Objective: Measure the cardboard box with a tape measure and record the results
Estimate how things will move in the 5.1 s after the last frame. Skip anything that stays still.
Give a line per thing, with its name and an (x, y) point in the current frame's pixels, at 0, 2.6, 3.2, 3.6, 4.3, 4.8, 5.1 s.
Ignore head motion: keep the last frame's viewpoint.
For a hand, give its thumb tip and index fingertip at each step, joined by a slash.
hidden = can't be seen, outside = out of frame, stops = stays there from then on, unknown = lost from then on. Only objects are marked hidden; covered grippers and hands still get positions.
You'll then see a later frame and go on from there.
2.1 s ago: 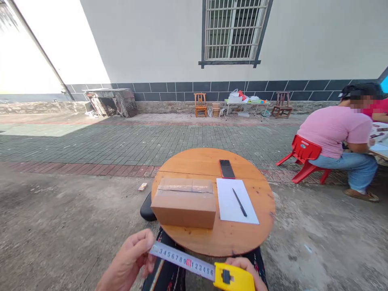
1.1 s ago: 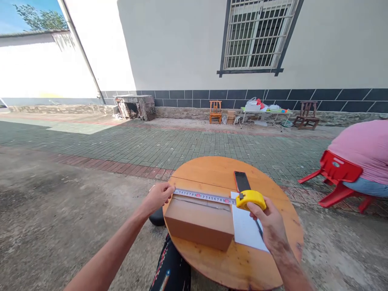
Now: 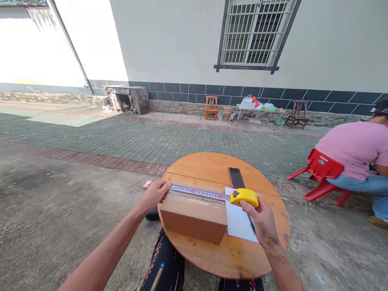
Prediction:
yellow tape measure: (244, 197) (208, 279) (199, 281) (230, 257) (242, 255) (229, 255) (224, 248)
brown cardboard box: (194, 213) (194, 213) (194, 213) (195, 208) (201, 192) (198, 190) (198, 190)
left hand: (173, 183)/(166, 192) (172, 199)/(177, 200) (166, 266)/(174, 245) (175, 207)/(177, 195) (196, 185)/(198, 185) (217, 242)/(207, 242) (200, 200)/(196, 201)

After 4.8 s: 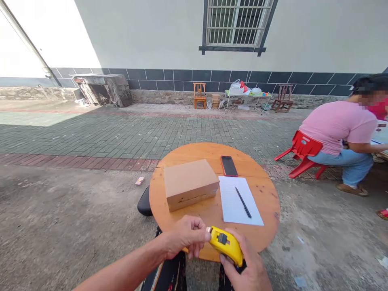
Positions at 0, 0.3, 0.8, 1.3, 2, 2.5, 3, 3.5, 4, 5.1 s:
yellow tape measure: (226, 244) (221, 239) (205, 224) (211, 214) (211, 216) (214, 227) (226, 244) (260, 240) (238, 209) (185, 175)
brown cardboard box: (190, 184) (190, 184) (190, 184) (190, 184) (190, 184) (190, 184) (193, 198) (195, 212) (188, 209) (190, 190)
left hand: (213, 235)/(204, 235) (193, 194)/(189, 195) (189, 159)/(186, 158) (189, 164)/(186, 162) (190, 162)/(188, 160) (193, 193)/(195, 196) unknown
right hand: (227, 251)/(224, 234) (220, 243)/(224, 223) (202, 227)/(209, 208) (203, 214)/(209, 198) (203, 217)/(207, 200) (214, 231)/(219, 214) (228, 249)/(229, 229) (265, 241)/(261, 225) (241, 207)/(237, 198) (212, 196)/(216, 184)

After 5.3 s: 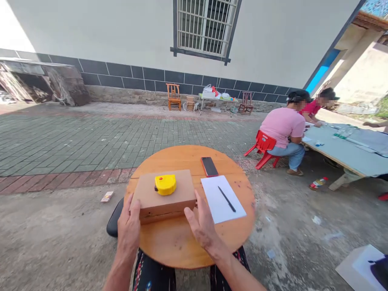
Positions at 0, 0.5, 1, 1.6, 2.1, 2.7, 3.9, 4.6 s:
black pen: (227, 199) (227, 197) (260, 211) (262, 219) (244, 219) (239, 217) stops
left hand: (139, 198)/(137, 192) (200, 257)/(203, 243) (235, 243)/(232, 222) (223, 242)/(224, 228) (225, 239)/(228, 227) (223, 240)/(226, 227) (224, 237)/(227, 225) (224, 236)/(228, 227)
right hand: (189, 209)/(194, 190) (230, 199)/(230, 200) (262, 210)/(252, 207) (250, 213)/(248, 213) (230, 212)/(229, 218) (227, 210)/(226, 216) stops

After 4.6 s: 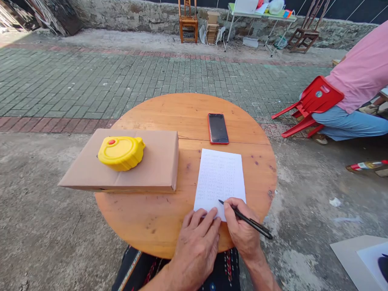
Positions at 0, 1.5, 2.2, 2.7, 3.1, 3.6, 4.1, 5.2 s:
black pen: (246, 219) (250, 220) (247, 219) (246, 219) (247, 220) (251, 222) (249, 221) (254, 222)

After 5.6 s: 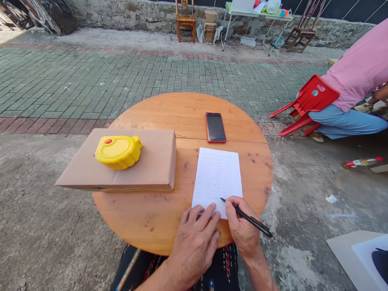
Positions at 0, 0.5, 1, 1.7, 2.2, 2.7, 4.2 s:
black pen: (246, 217) (247, 218) (247, 216) (221, 191) stops
left hand: (214, 230)/(221, 215) (214, 229)/(220, 215) (215, 230)/(221, 217) (205, 231)/(212, 220) (216, 230)/(214, 209) (216, 226)/(216, 208) (116, 241)/(110, 225)
right hand: (230, 201)/(227, 205) (229, 202)/(227, 206) (235, 199)/(236, 189) (236, 206)/(229, 192) (230, 201)/(228, 189) (231, 190)/(229, 195) (171, 242)/(165, 234)

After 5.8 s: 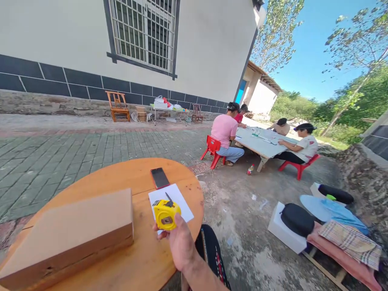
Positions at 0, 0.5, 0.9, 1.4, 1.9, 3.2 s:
yellow tape measure: (166, 215) (160, 234) (140, 249) (140, 197) (171, 226) hidden
brown cardboard box: (73, 236) (73, 236) (73, 236) (91, 225) (113, 256) (108, 233)
right hand: (179, 212)/(162, 212) (168, 230)/(156, 231) (148, 239)/(138, 244) (142, 194)/(139, 190) (182, 220)/(170, 212) unknown

